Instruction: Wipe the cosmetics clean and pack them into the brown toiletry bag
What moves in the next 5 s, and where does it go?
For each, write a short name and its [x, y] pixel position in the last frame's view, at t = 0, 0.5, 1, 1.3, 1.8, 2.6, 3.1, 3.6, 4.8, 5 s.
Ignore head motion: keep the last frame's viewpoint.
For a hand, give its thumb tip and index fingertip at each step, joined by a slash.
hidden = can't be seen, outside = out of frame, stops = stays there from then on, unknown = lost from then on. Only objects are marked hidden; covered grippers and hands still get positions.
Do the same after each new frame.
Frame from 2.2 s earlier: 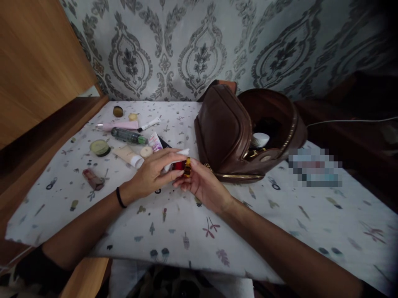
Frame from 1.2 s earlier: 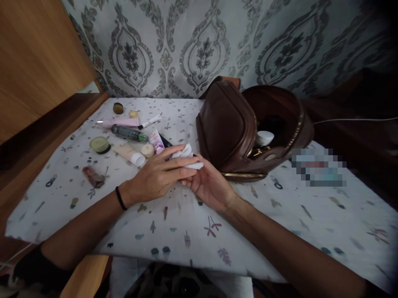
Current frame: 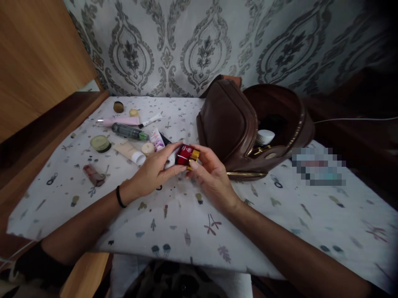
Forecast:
red jar with gold lid: [188, 156] [187, 158] [198, 152] [269, 93] [257, 102] [244, 117] [241, 115] [253, 115] [256, 119] [256, 119]
white wipe: [172, 158] [170, 168] [173, 166] [176, 166] [178, 172] [184, 178] [187, 182] [185, 180] [175, 167] [171, 161]
left hand: [185, 166]/[185, 144] [183, 165]/[183, 151] [186, 158]/[179, 147] [192, 162]/[183, 151] [190, 169]/[186, 159] [197, 175]/[191, 168] [201, 178]/[194, 172] [199, 176]/[194, 171] [183, 154]/[184, 153] [177, 150]/[179, 149]
right hand: [189, 161]/[190, 147] [186, 167]/[188, 144] [203, 167]/[212, 139] [294, 97]/[314, 57] [258, 106]/[265, 90] [255, 120]/[253, 113] [253, 118]/[251, 113] [266, 92]/[258, 108] [182, 166]/[184, 175] [180, 166]/[180, 170]

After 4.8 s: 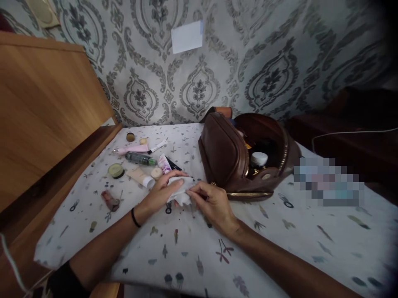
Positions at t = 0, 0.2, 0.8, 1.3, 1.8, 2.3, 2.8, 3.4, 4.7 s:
white wipe: [181, 190] [177, 185] [180, 191] [169, 186] [142, 158] [123, 155] [105, 153] hidden [185, 190]
round green jar: [116, 171] [116, 171] [116, 171] [116, 171] [116, 171] [116, 171] [116, 171] [118, 173] [194, 189]
left hand: [187, 179]/[188, 177] [182, 175]/[184, 173] [187, 183]/[187, 182] [174, 171]/[171, 180] [148, 158]/[148, 154] [151, 164]/[155, 161] [117, 149]/[112, 153] [122, 164]/[112, 166] [191, 188]/[195, 183]
right hand: [188, 189]/[190, 198] [186, 190]/[186, 194] [184, 196]/[192, 206] [182, 199]/[193, 210] [181, 201]/[185, 205] [182, 199]/[190, 209] [183, 198]/[191, 209] [182, 199]/[191, 209] [184, 199]/[186, 184]

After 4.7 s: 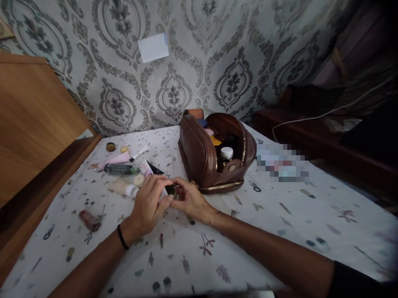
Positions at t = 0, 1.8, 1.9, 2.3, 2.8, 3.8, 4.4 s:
white wipe: [163, 193] [158, 203] [158, 203] [156, 205] [157, 202] stops
round green jar: [170, 190] [165, 193] [165, 193] [162, 199] [167, 191] [167, 187] [170, 190]
left hand: [168, 190]/[172, 184] [162, 176]/[165, 180] [163, 176]/[165, 181] [160, 175]/[163, 182] [160, 176]/[164, 184] unknown
right hand: [165, 202]/[167, 187] [163, 202]/[162, 182] [163, 203]/[162, 182] [162, 211]/[157, 188] [162, 201]/[171, 184] [164, 196]/[173, 185] [163, 201]/[167, 184]

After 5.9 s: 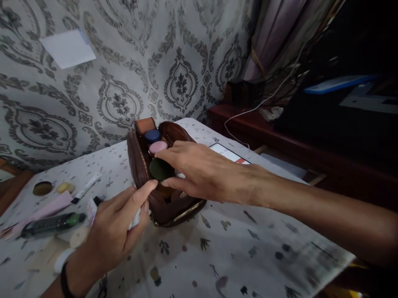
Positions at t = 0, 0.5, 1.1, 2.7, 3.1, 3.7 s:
white wipe: [136, 218] [137, 216] [136, 219] hidden hidden [11, 239]
round green jar: [161, 169] [161, 175] [163, 180] hidden hidden hidden
green spray bottle: [53, 224] [53, 224] [53, 224] [53, 224] [55, 222] [22, 216]
left hand: [145, 202]/[159, 181] [146, 201]/[158, 180] [147, 202]/[159, 178] [73, 227]/[88, 210] [56, 232]/[70, 209] [29, 224]/[26, 211]
right hand: [164, 180]/[162, 167] [163, 185]/[162, 175] [169, 190]/[165, 180] [99, 291]/[139, 286] [69, 290]/[86, 287] [79, 276]/[93, 251]

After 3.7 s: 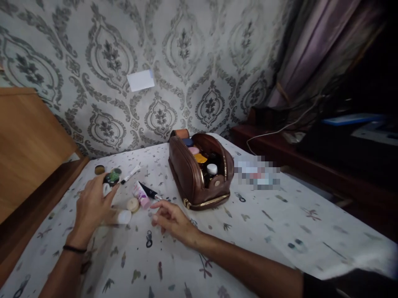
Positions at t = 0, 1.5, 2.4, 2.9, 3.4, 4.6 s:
white wipe: [106, 190] [142, 223] [134, 219] [141, 218] [148, 227] [159, 235]
green spray bottle: [109, 179] [151, 219] [147, 216] [149, 212] [157, 223] [188, 214]
left hand: [117, 183]/[112, 176] [142, 195]/[155, 197] [130, 187]/[149, 199] [146, 193]/[151, 199] [154, 197]/[158, 214] [166, 215]/[171, 210]
right hand: [149, 217]/[149, 211] [145, 242]/[146, 235] [150, 230]/[146, 229] [149, 221]/[155, 217] [156, 215]/[162, 209] [207, 206]/[210, 189]

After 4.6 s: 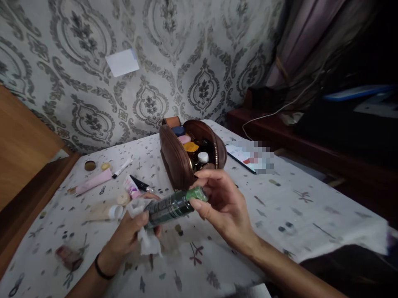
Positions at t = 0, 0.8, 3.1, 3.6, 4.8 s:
white wipe: [145, 230] [208, 244] [189, 183] [193, 181] [202, 178]
green spray bottle: [173, 207] [212, 205] [267, 153] [267, 115] [205, 118]
left hand: [150, 209]/[159, 202] [226, 234]/[226, 227] [187, 178]/[195, 161] [180, 169]/[191, 170] [190, 167]/[196, 177]
right hand: [190, 198]/[194, 180] [238, 233]/[252, 222] [312, 149]/[297, 140] [292, 111]/[291, 103] [212, 115]/[210, 112]

